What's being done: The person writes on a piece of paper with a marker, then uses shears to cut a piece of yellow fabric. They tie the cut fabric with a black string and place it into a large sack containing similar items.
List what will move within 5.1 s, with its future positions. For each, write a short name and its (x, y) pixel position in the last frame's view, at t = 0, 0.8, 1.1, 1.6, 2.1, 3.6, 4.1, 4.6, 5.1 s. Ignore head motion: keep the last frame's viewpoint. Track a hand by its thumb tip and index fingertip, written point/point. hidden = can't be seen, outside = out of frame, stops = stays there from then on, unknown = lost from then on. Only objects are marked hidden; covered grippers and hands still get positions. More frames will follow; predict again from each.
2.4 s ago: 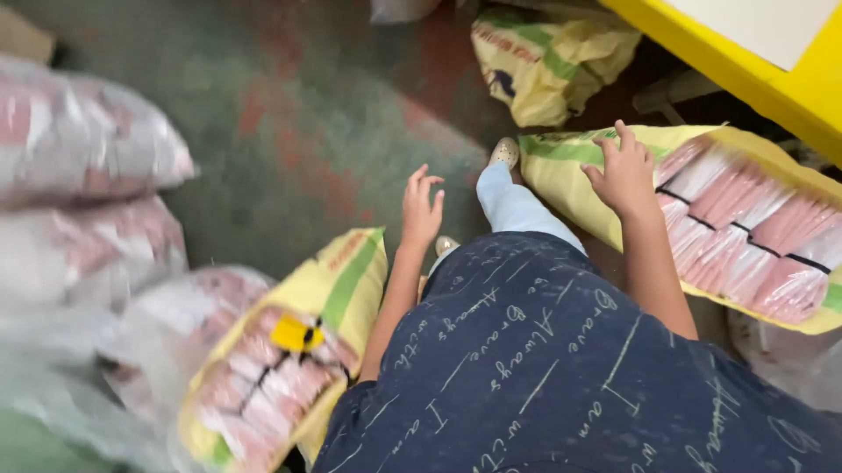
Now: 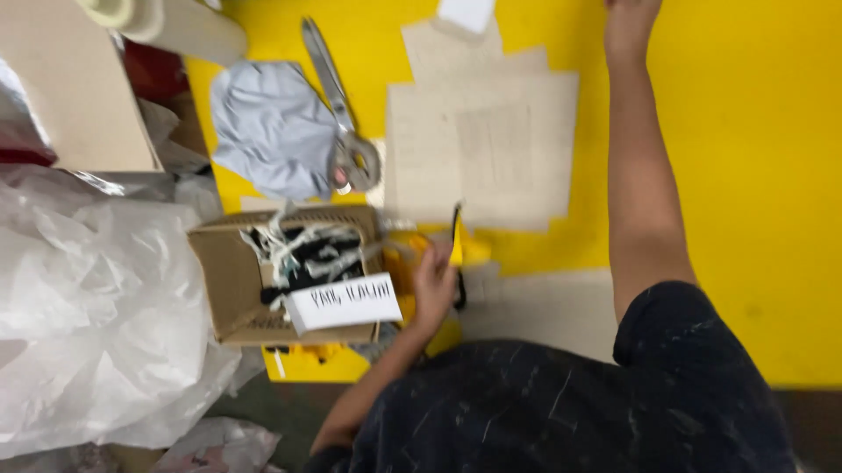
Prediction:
black marker pen: hidden (649, 346) (631, 329) (602, 328) (598, 327) (556, 318) (558, 318) (556, 315) (566, 317)
small yellow fabric square: (467, 246) (546, 301) (543, 311) (535, 300) stops
left hand: (453, 263)/(452, 261) (523, 333)/(541, 312) (528, 330)/(547, 311) (550, 310)/(563, 285) (547, 305)/(560, 282) (517, 303)/(524, 281) (516, 298)/(523, 276) (517, 297)/(523, 273) (530, 293)/(534, 276)
right hand: (636, 7)/(630, 23) (640, 337)/(630, 327) (599, 318)/(595, 312) (579, 310)/(576, 311) (575, 310)/(572, 312) (530, 305)/(529, 307) (533, 303)/(532, 308) stops

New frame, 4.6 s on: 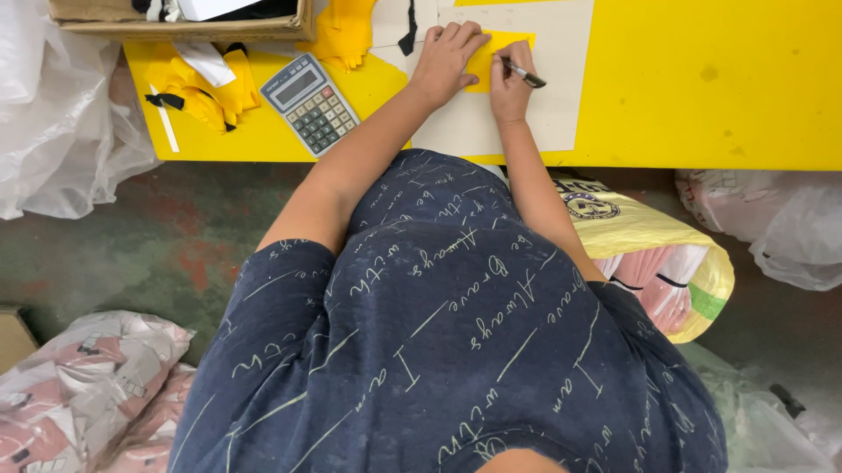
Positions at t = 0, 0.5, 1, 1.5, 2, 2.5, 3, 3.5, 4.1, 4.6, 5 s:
black marker pen: (521, 72) (532, 70) (532, 72) (538, 70) (543, 72) (539, 74) (542, 73) (539, 75) (601, 122) (567, 98) (534, 88)
left hand: (476, 79)/(487, 36) (490, 74)/(499, 40) (489, 76)/(499, 39) (490, 71)/(505, 39) (500, 80)/(502, 39) (497, 84)/(506, 47) (497, 83)/(507, 44) (496, 83)/(505, 45) (454, 69)/(443, 19) (467, 69)/(459, 54) (479, 85)/(487, 56)
right hand: (500, 55)/(498, 60) (505, 51)/(503, 57) (505, 55)/(504, 61) (513, 54)/(511, 60) (520, 52)/(518, 58) (518, 55)/(515, 62) (520, 56)/(518, 63) (518, 54)/(514, 59) (584, 94)/(585, 91) (541, 73)/(544, 72) (504, 69)/(506, 71)

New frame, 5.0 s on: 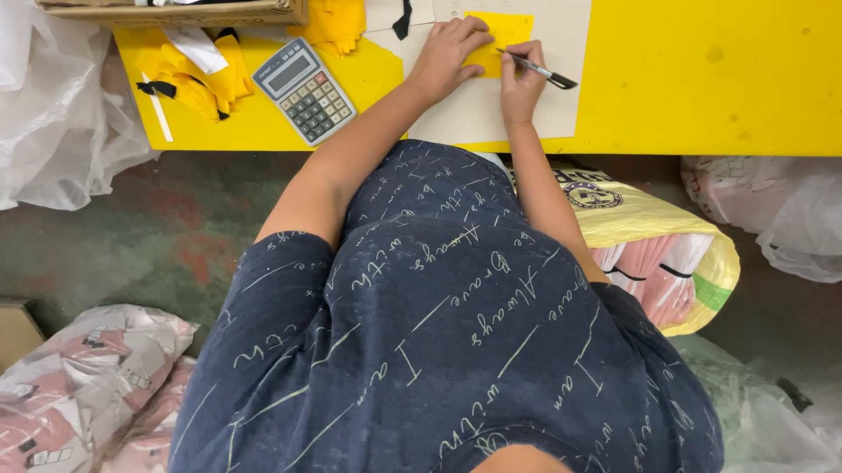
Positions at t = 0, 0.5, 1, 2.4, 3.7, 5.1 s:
black marker pen: (538, 70) (526, 72) (548, 84) (524, 73) (537, 78) hidden
left hand: (482, 69)/(490, 38) (483, 70)/(495, 39) (480, 63)/(492, 32) (472, 56)/(494, 39) (491, 64)/(506, 44) (464, 41)/(463, 8)
right hand: (508, 51)/(509, 53) (500, 56)/(500, 60) (520, 61)/(522, 60) (498, 59)/(499, 65) (514, 60)/(512, 65) (496, 46)/(510, 26)

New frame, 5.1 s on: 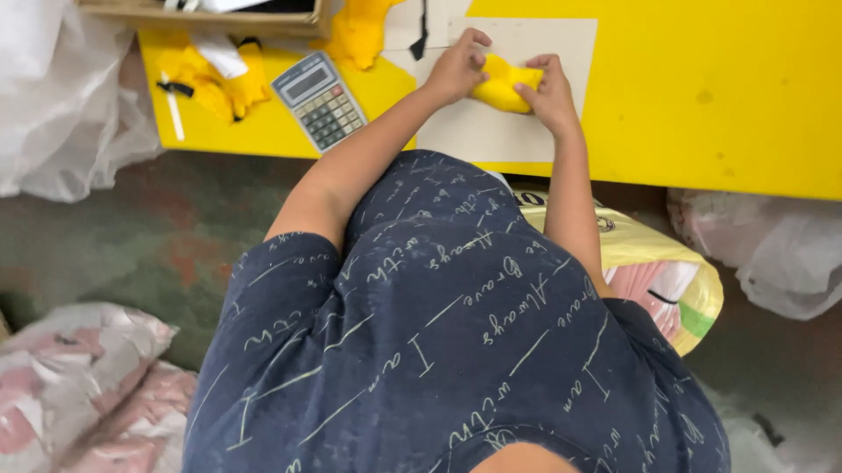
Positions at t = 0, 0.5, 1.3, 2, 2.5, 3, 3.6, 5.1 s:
small yellow fabric square: (504, 87) (494, 110) (487, 101) (487, 101) (487, 101) (474, 51) (468, 53) (458, 57)
large metal shears with wrapped handles: hidden hidden hidden hidden (535, 51) (532, 103) (521, 88) (508, 95)
left hand: (484, 77)/(486, 48) (355, 64)/(356, 57) (241, 74)/(237, 57) (350, 113)/(354, 105) (468, 91)/(470, 73) (481, 44)/(479, 11) (463, 37)/(470, 8) (459, 50)/(435, 41)
right hand: (515, 85)/(530, 68) (485, 74)/(485, 60) outside unknown

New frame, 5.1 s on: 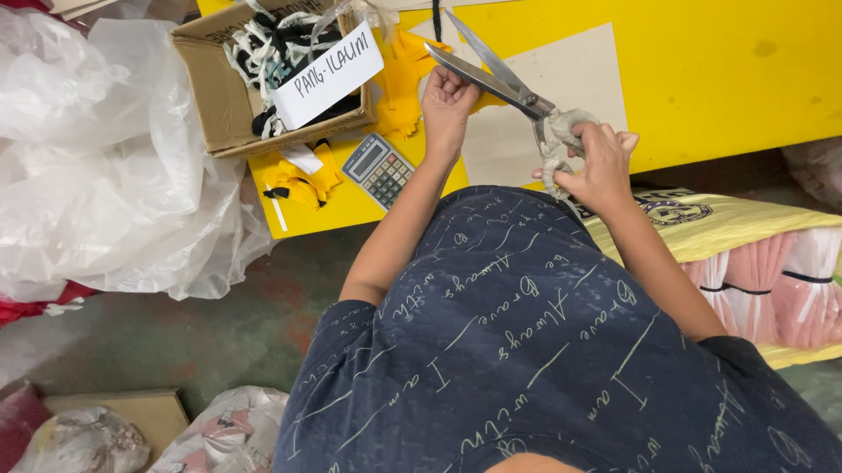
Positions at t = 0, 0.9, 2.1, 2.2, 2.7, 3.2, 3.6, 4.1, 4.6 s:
small yellow fabric square: (476, 89) (475, 97) (459, 145) (459, 145) (429, 133) (421, 138) (418, 135) (419, 162) (426, 160)
black string: (437, 20) (437, 20) (437, 20) (441, 41) (412, 90) (349, 171) (347, 163) (343, 170) (349, 193)
left hand: (477, 84)/(455, 84) (475, 90)/(452, 96) (468, 140)/(459, 133) (467, 141)/(460, 134) (433, 140)/(435, 125) (434, 130)/(435, 119) (426, 130)/(424, 119) (417, 136)/(410, 113) (420, 146)/(415, 134)
right hand: (541, 175)/(573, 141) (535, 180)/(571, 143) (455, 6)/outside outside (497, 53)/(500, 44) (434, 141)/(437, 138) (427, 131)/(433, 118) (433, 126)/(438, 125) (436, 142)/(438, 137)

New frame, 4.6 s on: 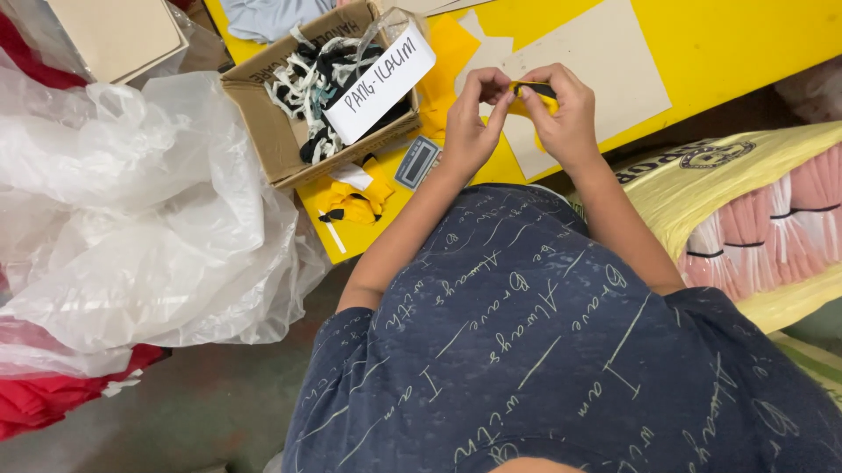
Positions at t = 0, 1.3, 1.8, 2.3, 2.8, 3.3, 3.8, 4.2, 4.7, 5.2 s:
small yellow fabric square: (524, 101) (502, 213) (533, 218) (611, 224) (595, 230) (561, 244) (531, 256) (530, 292) (527, 313) (526, 305)
black string: (531, 88) (503, 225) (554, 254) (713, 276) (695, 327) (570, 338) (533, 357) (546, 366) (550, 384) (540, 386)
left hand: (510, 94)/(504, 83) (493, 204)/(497, 201) (520, 177)/(517, 177) (587, 200)/(588, 199) (566, 208)/(561, 211) (525, 236)/(524, 239) (523, 265)/(519, 261) (532, 287)/(531, 278) (539, 297)/(535, 294) (530, 285)/(529, 277)
right hand: (524, 88)/(525, 83) (511, 193)/(516, 192) (538, 194)/(555, 199) (629, 208)/(646, 191) (655, 231)/(637, 244) (537, 253)/(543, 240) (524, 278)/(528, 274) (539, 279)/(547, 276) (537, 301)/(550, 287) (533, 297)/(554, 289)

